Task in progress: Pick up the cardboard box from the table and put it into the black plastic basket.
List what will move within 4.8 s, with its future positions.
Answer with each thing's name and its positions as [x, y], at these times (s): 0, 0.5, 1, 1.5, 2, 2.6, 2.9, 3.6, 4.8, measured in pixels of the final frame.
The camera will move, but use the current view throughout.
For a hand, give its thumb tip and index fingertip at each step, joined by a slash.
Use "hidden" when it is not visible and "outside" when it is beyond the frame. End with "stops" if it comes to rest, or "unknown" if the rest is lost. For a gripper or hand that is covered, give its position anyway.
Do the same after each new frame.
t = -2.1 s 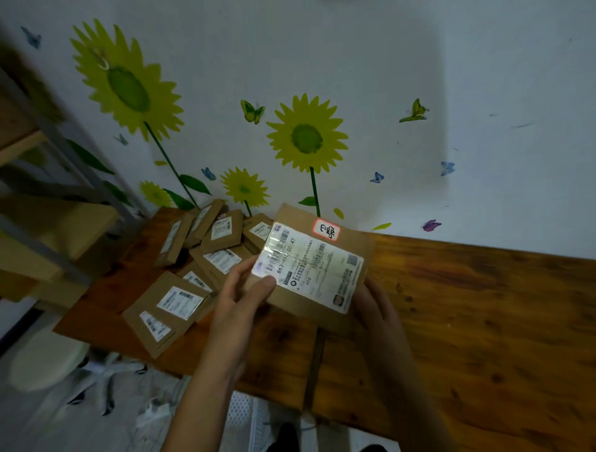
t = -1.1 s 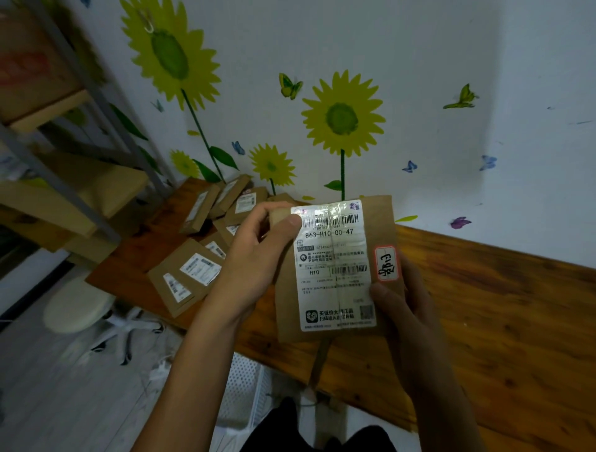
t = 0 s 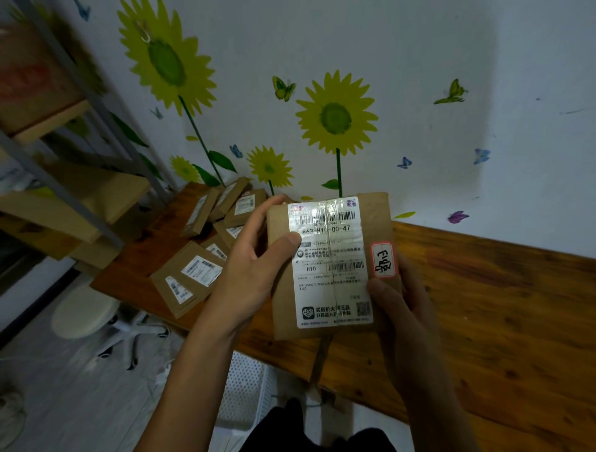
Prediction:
small cardboard box with white label and red-edged sticker: [331, 265] [332, 267] [333, 267] [335, 266] [336, 266] [339, 265] [340, 265] [346, 265] [364, 279]
left hand: [303, 234]/[286, 194] [299, 247]/[280, 196] [300, 259]/[276, 202] [300, 268]/[275, 207] [308, 273]/[274, 210] [313, 278]/[278, 212] [312, 282]/[282, 213] [324, 297]/[290, 219] [328, 245]/[327, 231]
right hand: [373, 285]/[373, 247] [374, 291]/[373, 251] [369, 288]/[374, 255] [375, 292]/[377, 253] [374, 291]/[377, 253] [376, 288]/[380, 252] [378, 289]/[382, 252] [386, 286]/[386, 251] [405, 297]/[407, 278]

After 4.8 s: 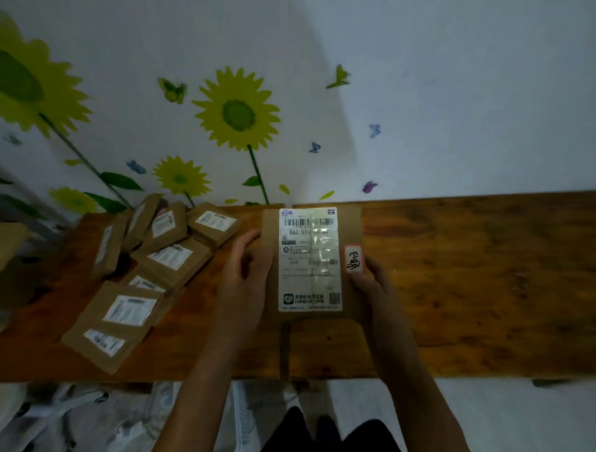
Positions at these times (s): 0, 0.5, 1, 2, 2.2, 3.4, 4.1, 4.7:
small cardboard box with white label and red-edged sticker: [312, 264] [548, 334] outside outside outside outside outside outside
left hand: [270, 240]/[267, 226] [519, 313]/[515, 287] outside outside outside outside outside outside
right hand: [351, 271]/[350, 253] outside/[595, 357] outside outside outside outside outside outside

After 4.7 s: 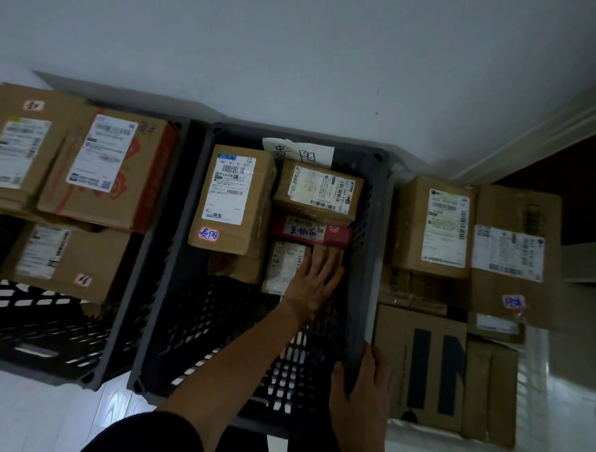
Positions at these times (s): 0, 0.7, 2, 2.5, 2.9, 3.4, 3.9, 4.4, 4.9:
small cardboard box with white label and red-edged sticker: [326, 264] [324, 263] [301, 270] [301, 265] [304, 261] [297, 243] [297, 243] [297, 243] [299, 273]
left hand: [326, 303]/[340, 261] [321, 304]/[338, 271] [309, 310]/[289, 273] [291, 315]/[288, 274] [290, 298]/[292, 271] [285, 292]/[292, 262] [277, 304]/[286, 266] [285, 269]/[297, 234] [284, 210]/[290, 168]
right hand: [330, 374]/[357, 349] [332, 370]/[358, 347] [332, 351]/[349, 328] [299, 289]/[317, 263] [311, 275]/[329, 267] [308, 258]/[326, 245] [306, 284]/[316, 252] [308, 281]/[307, 251] [345, 222]/[345, 188]

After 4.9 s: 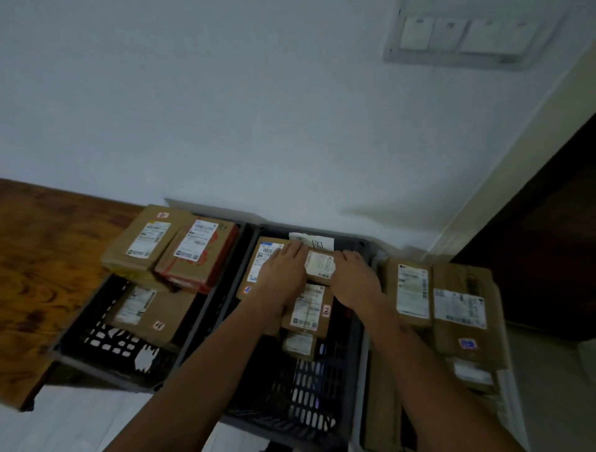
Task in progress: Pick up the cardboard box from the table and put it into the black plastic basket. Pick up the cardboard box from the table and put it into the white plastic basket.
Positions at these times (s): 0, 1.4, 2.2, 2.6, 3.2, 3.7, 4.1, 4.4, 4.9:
right hand: [336, 274]/[335, 255] outside unknown

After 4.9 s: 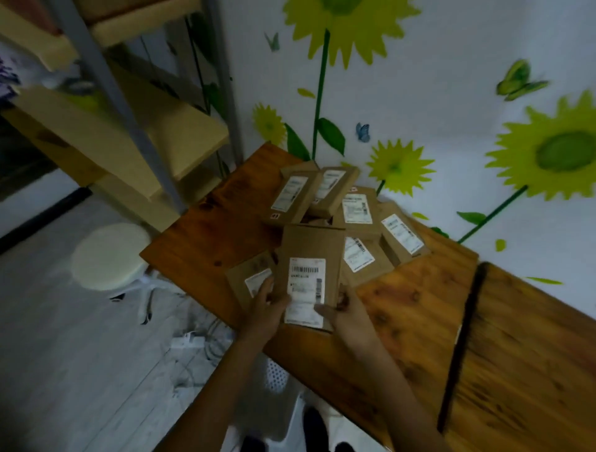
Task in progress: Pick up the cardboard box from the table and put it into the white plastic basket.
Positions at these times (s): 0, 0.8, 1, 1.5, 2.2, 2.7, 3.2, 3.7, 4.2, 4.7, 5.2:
flat rectangular cardboard box with white label: [308, 277] [359, 398] [373, 412] outside outside [360, 403] [377, 426] [363, 449] outside outside outside
left hand: [290, 291]/[278, 271] [392, 363]/[405, 281] [330, 344]/[336, 331] [291, 359]/[307, 369] [283, 391]/[271, 345] [313, 435]/[294, 405] outside/[311, 411] outside/[298, 438] outside outside outside/[324, 446]
right hand: [316, 304]/[326, 286] [380, 438]/[388, 391] outside/[419, 423] outside outside outside/[549, 376] outside outside outside outside outside

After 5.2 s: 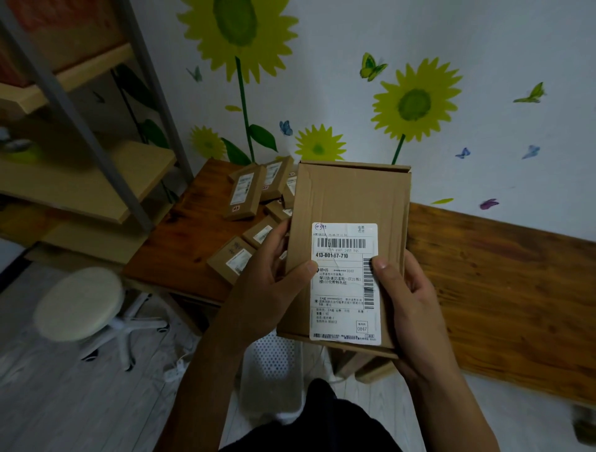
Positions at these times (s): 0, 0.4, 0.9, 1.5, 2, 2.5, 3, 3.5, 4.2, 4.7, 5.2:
flat rectangular cardboard box with white label: [346, 256] [346, 253] [352, 247] [356, 246] [341, 257] [344, 247] [334, 267] [479, 304] outside outside outside
left hand: [314, 264]/[305, 221] [310, 271]/[303, 223] [318, 286]/[303, 221] [323, 312]/[302, 228] [319, 264]/[303, 239] [306, 269]/[299, 240] [312, 259]/[303, 250] [467, 317]/[444, 278] outside outside outside
right hand: [375, 263]/[370, 237] [374, 261]/[365, 240] [378, 255]/[369, 240] [379, 253]/[371, 239] [364, 263]/[360, 244] [354, 278]/[357, 253] [358, 277]/[355, 259] [518, 310]/[496, 306] outside outside outside

